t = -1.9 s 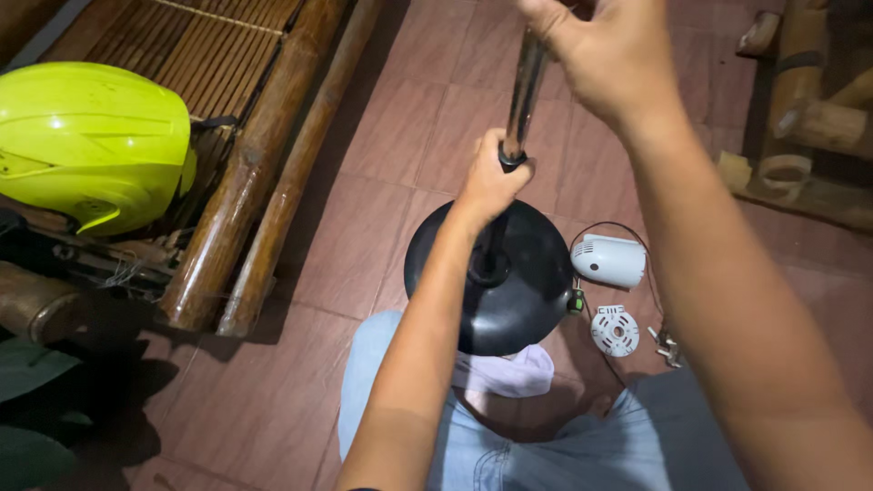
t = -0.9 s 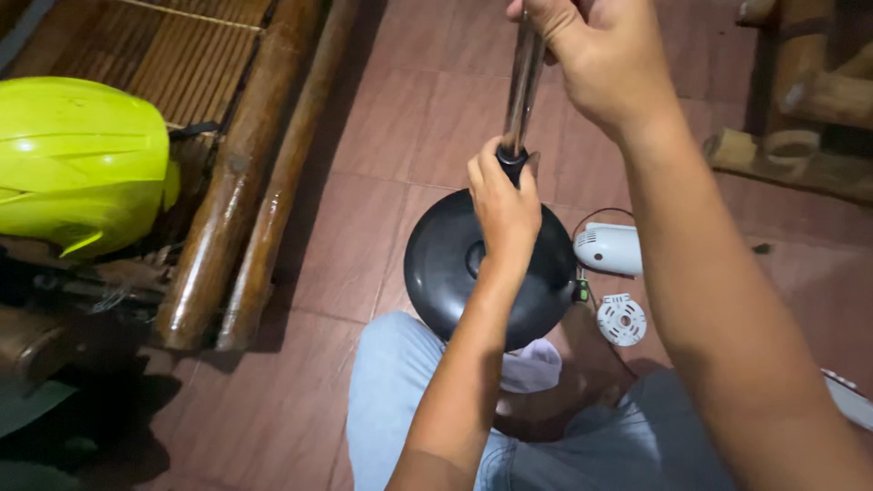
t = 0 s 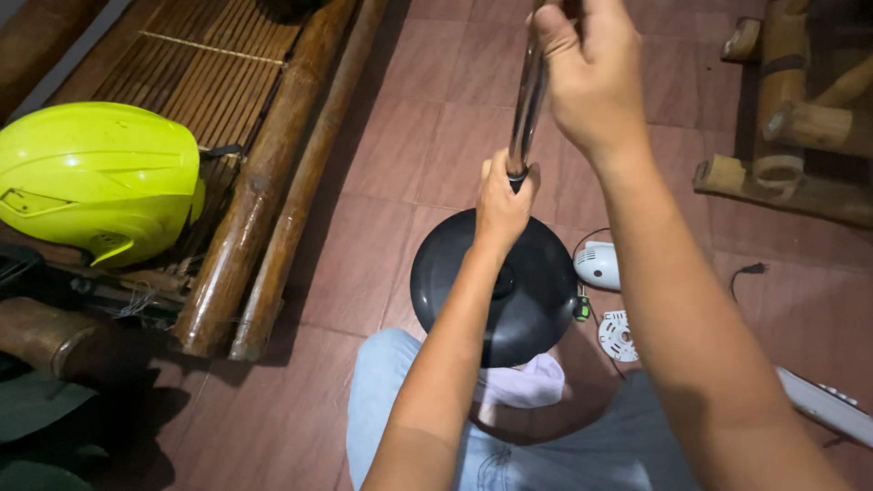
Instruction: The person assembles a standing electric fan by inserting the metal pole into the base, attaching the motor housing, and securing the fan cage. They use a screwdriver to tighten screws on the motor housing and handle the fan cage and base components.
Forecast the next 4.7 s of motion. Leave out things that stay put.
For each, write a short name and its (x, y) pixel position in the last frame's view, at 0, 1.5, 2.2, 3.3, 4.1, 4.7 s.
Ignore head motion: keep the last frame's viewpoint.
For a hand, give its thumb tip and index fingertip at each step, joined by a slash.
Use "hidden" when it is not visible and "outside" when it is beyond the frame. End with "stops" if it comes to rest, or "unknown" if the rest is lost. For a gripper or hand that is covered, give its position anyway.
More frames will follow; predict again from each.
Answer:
left hand: (535, 167)/(516, 150) (522, 185)/(527, 157) (506, 185)/(505, 155) (520, 173)/(495, 150) (523, 165)/(493, 153) (525, 174)/(489, 148)
right hand: (546, 15)/(550, 17) (503, 158)/(513, 148) (500, 158)/(515, 149) (490, 163)/(503, 152) stops

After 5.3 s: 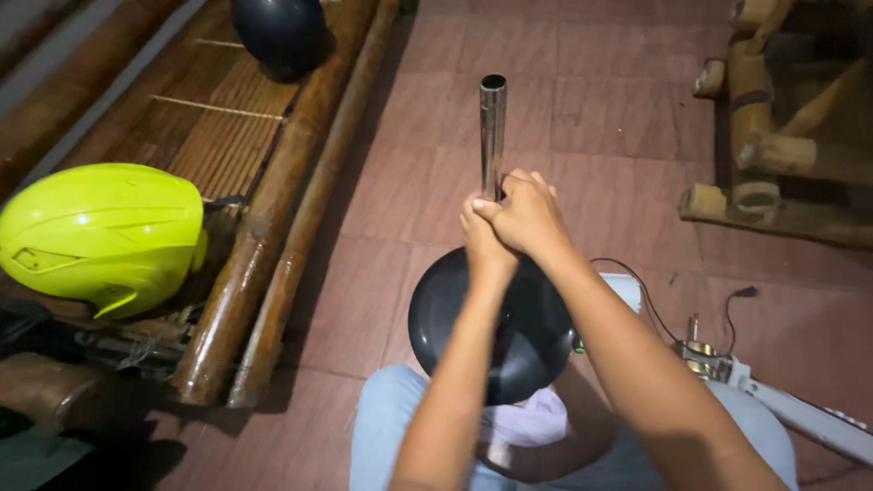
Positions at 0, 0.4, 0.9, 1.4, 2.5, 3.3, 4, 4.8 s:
fan stand with round black base and metal pole: (492, 280) (490, 279) (488, 280) (485, 278) (483, 283) (481, 284) (482, 289) (482, 294)
left hand: (513, 207)/(484, 197) (505, 242)/(505, 210) (508, 208)/(497, 204) (499, 196)/(480, 202) (503, 206)/(472, 199) (502, 210)/(481, 210) (506, 213)/(485, 209) (509, 228)/(501, 202)
right hand: (476, 206)/(502, 201) (481, 184)/(501, 178) (484, 178)/(495, 173) (472, 181)/(492, 178) (470, 183)/(489, 182) (475, 187)/(489, 181) (479, 192)/(497, 192) (473, 194)/(493, 197)

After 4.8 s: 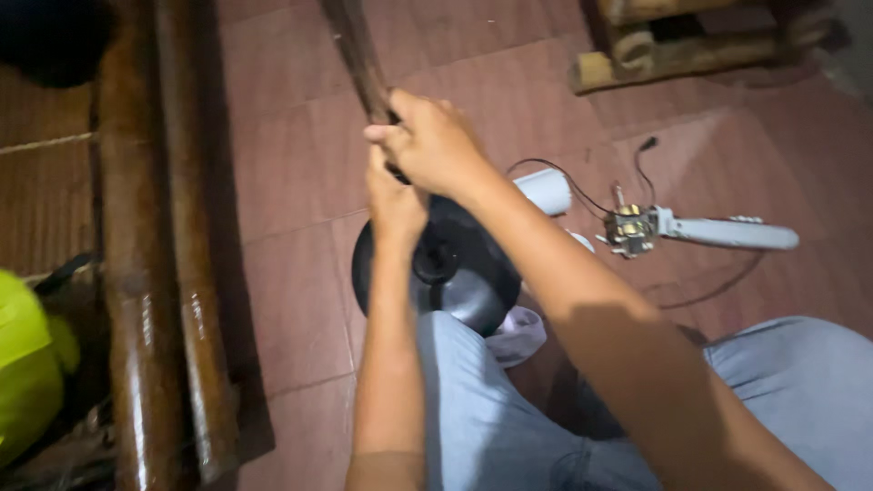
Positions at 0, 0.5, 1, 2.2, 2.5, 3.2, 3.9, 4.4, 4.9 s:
fan stand with round black base and metal pole: (426, 229) (434, 238) (421, 238) (413, 199) stops
fan motor with white control column: (682, 229) (682, 229) (682, 229) (682, 229) (682, 229) (682, 229) (660, 235) (661, 243) (664, 233)
black power cord with plug: (589, 199) (589, 199) (589, 199) (589, 199) (580, 203) (593, 165) (615, 162) stops
left hand: (428, 153)/(407, 126) (436, 157)/(406, 127) (395, 170)/(331, 159) (529, 248)/(525, 235) (565, 268)/(561, 257) (566, 273)/(570, 259) (563, 286)/(565, 278) (567, 284)/(564, 272) (561, 274)/(557, 270)
right hand: (371, 129)/(396, 124) (386, 142)/(395, 120) (457, 142)/(444, 133) (615, 196)/(611, 202) (608, 229)/(602, 231) (610, 192)/(613, 188) (617, 250)/(620, 216) (616, 250)/(617, 226) (620, 251)/(612, 224)

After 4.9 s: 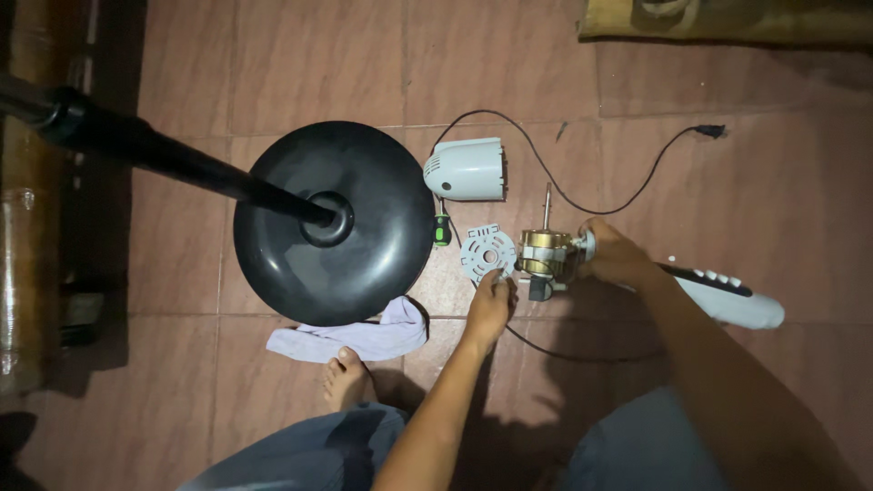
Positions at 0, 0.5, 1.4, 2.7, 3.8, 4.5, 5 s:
fan motor with white control column: (638, 273) (618, 270) (602, 294) (598, 311) (618, 309) (611, 306) (610, 306)
round white slotted motor plate: (488, 254) (488, 254) (488, 254) (493, 253) (551, 269) (524, 297) (526, 296)
small white plastic pin: hidden hidden (529, 245) hidden (567, 207) stops
left hand: (505, 283)/(506, 272) (514, 267)/(500, 255) (507, 304)/(497, 269) (517, 308)/(505, 281) (514, 294)/(510, 275) (493, 281)/(510, 271) (521, 296)/(519, 274)
right hand: (580, 276)/(584, 236) (560, 280)/(561, 239) (556, 302)/(546, 273) (508, 264)/(496, 248) (555, 286)/(575, 260) (521, 308)/(545, 293) (544, 322)/(547, 271)

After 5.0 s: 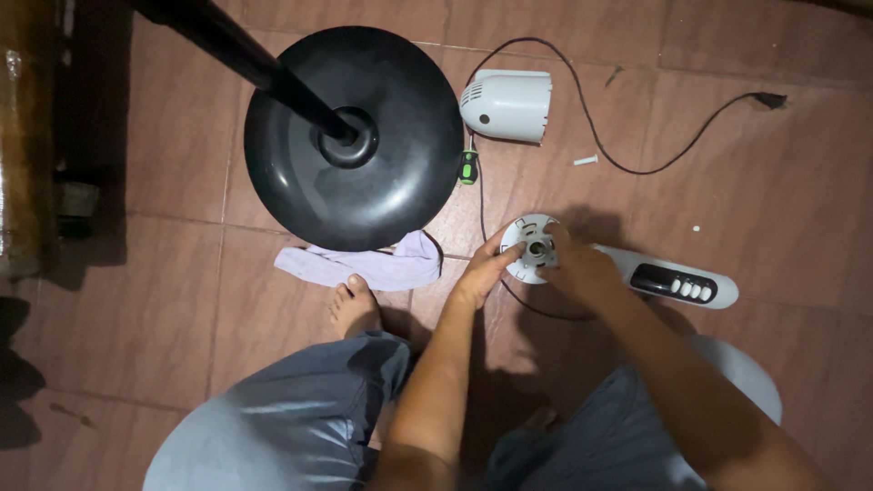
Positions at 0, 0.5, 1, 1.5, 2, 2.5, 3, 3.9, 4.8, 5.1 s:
fan motor with white control column: (614, 267) (620, 266) (604, 262) (591, 264) (600, 261) (603, 262) (602, 262) (608, 268) (605, 263) (607, 272)
white cup-shaped motor housing: (507, 105) (507, 105) (507, 105) (507, 93) (528, 80) (534, 60) (509, 82) (507, 96) stops
left hand: (523, 248)/(522, 226) (523, 249)/(521, 225) (524, 249)/(521, 224) (525, 249)/(523, 224) (527, 250)/(523, 225) (527, 251)/(526, 230) (531, 252)/(534, 235) (520, 255)/(521, 224) (451, 221)/(458, 224) (288, 118)/(242, 137)
right hand: (543, 276)/(554, 226) (547, 278)/(548, 235) (545, 163)/(547, 158) (549, 115)/(540, 115) (555, 112)/(551, 114) (539, 110)/(541, 106) (548, 111)/(536, 110) (577, 236)/(568, 230) (572, 281)/(565, 247) (575, 289)/(565, 253)

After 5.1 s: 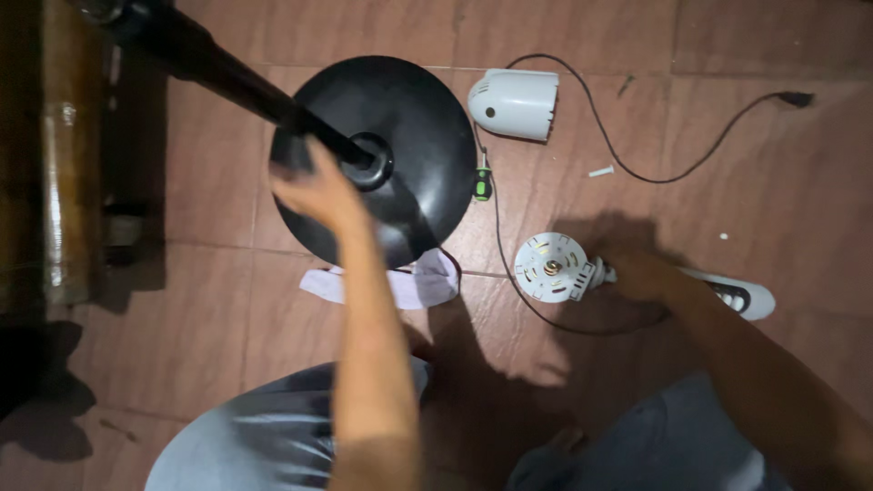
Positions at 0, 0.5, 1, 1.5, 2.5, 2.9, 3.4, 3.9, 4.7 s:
fan stand with round black base and metal pole: (321, 134) (326, 142) (326, 142) (326, 142) (326, 142) (326, 142) (326, 142) (334, 155) (340, 167)
fan motor with white control column: (630, 278) (634, 284) (649, 260) (644, 268) (651, 277) (650, 278) (649, 276) (651, 285) (648, 299)
round white slotted motor plate: (552, 267) (557, 272) (557, 247) (552, 254) (558, 263) (559, 261) (558, 260) (563, 266) (565, 276)
left hand: (314, 142)/(273, 162) (369, 144)/(335, 142) (541, 231)/(531, 213) (535, 248)/(522, 221) (531, 279)/(519, 248) (532, 280)/(526, 254) (522, 271)/(513, 246) (315, 108)/(248, 132) (307, 115)/(271, 112)
right hand: (598, 296)/(586, 260) (598, 300)/(582, 265) (580, 276)/(578, 236) (589, 268)/(601, 233) (587, 279)/(590, 261) (590, 274)/(592, 256) (586, 274)/(593, 259) (588, 285)/(597, 267) (588, 293)/(593, 254)

